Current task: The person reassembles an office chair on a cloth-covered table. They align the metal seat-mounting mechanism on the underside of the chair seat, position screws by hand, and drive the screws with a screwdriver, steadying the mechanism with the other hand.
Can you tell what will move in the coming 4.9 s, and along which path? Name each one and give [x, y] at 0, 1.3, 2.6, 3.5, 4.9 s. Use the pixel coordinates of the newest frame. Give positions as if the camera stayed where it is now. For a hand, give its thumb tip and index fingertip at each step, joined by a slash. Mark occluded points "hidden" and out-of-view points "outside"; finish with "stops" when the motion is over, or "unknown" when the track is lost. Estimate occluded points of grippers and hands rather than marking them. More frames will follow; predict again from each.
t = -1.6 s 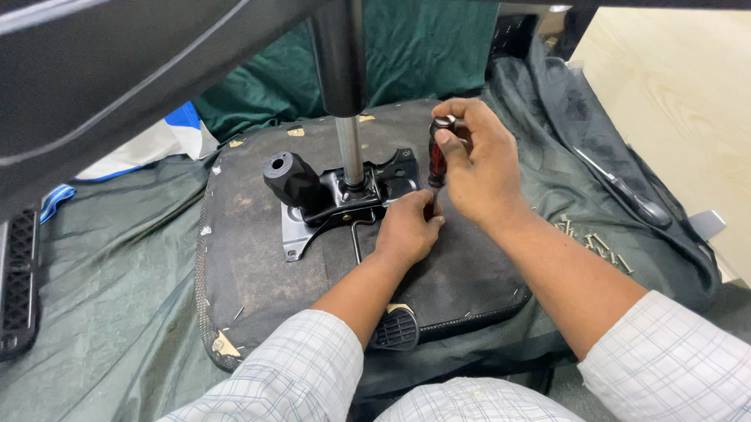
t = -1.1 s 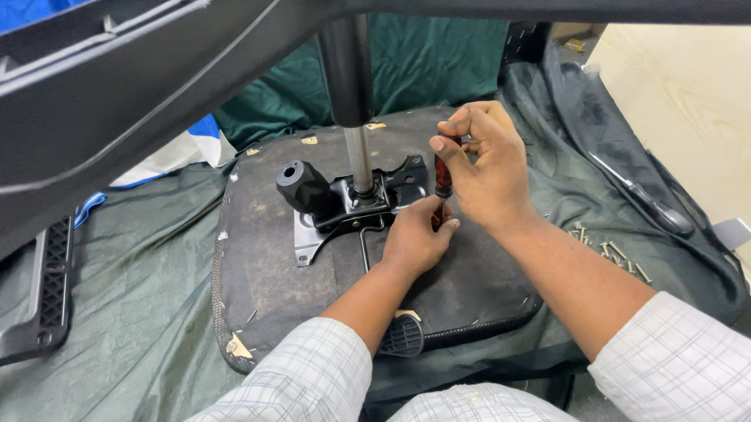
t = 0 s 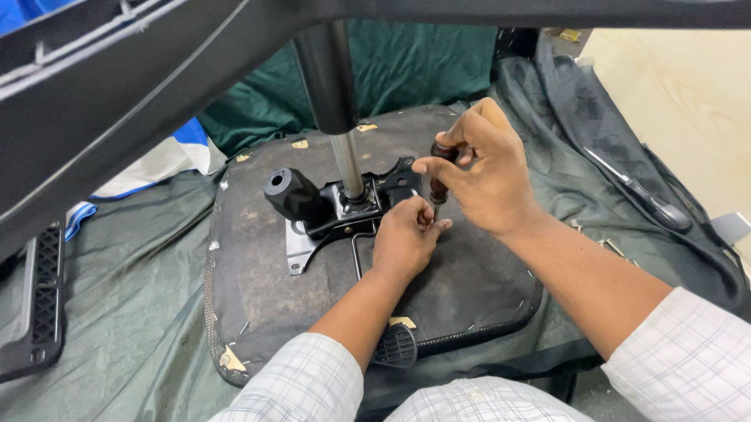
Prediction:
right hand: [428, 169]/[450, 148] [423, 162]/[444, 145] [433, 162]/[437, 142] [433, 156]/[443, 133] [447, 161]/[455, 136]

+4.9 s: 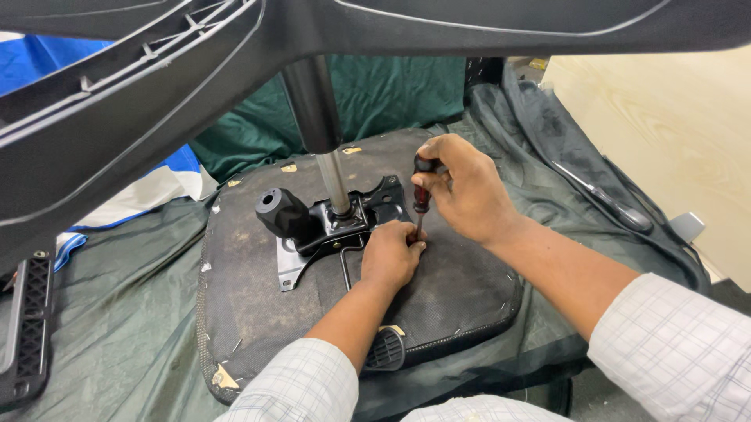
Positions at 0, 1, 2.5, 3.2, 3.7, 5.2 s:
red and black screwdriver: [421, 199] [414, 195] [410, 208] [404, 201] [415, 204] [416, 203]
right hand: [421, 178]/[427, 156] [398, 182]/[422, 161] [410, 201]/[376, 175] [399, 189]/[373, 149] [407, 187]/[402, 158] [405, 185]/[409, 160]

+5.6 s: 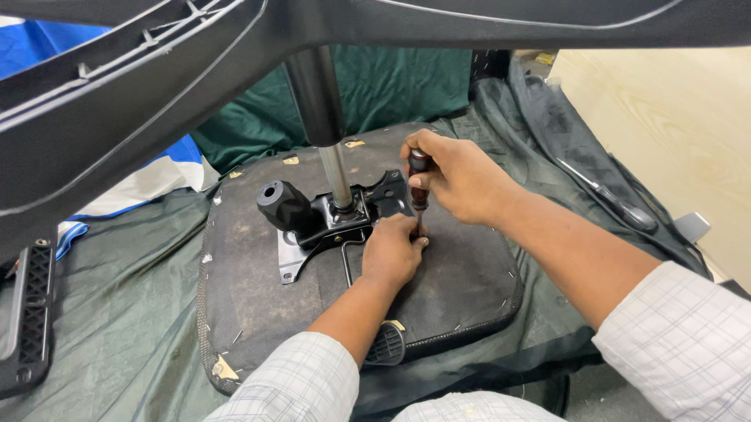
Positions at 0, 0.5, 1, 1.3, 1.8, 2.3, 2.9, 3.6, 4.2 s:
red and black screwdriver: [419, 195] [409, 193] [415, 203] [414, 205] [412, 208] [410, 211] [423, 203] [423, 205] [417, 207]
right hand: [415, 181]/[411, 159] [401, 185]/[399, 154] [393, 167]/[391, 180] [396, 156]/[406, 183] [410, 161]/[409, 192] [389, 162]/[396, 192] [411, 139]/[418, 172] [435, 133]/[424, 163] [399, 158]/[413, 187]

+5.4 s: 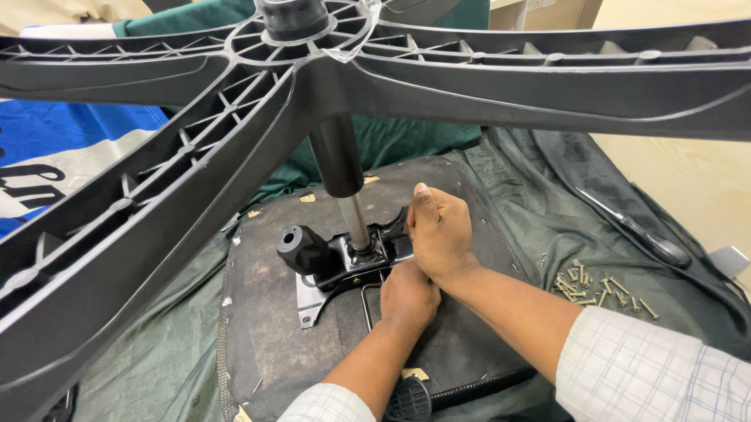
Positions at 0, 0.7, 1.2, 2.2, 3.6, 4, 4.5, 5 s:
red and black screwdriver: hidden hidden hidden [537, 236] [411, 250] [327, 291] [328, 290] [354, 284]
small metal screw: hidden hidden hidden hidden hidden [432, 263] [447, 248] [434, 236]
left hand: [436, 272]/[432, 268] [447, 278]/[437, 275] [449, 277]/[441, 272] [503, 251]/[493, 255] [403, 287]/[391, 298] [328, 322]/[326, 332] [355, 316]/[340, 344] [376, 318]/[376, 335]
right hand: [421, 186]/[415, 227] [426, 185]/[429, 220] [424, 191]/[428, 227] [610, 193]/[560, 220] [541, 263]/[547, 262] [432, 258]/[431, 261] [446, 252]/[443, 247] [433, 241]/[434, 233]

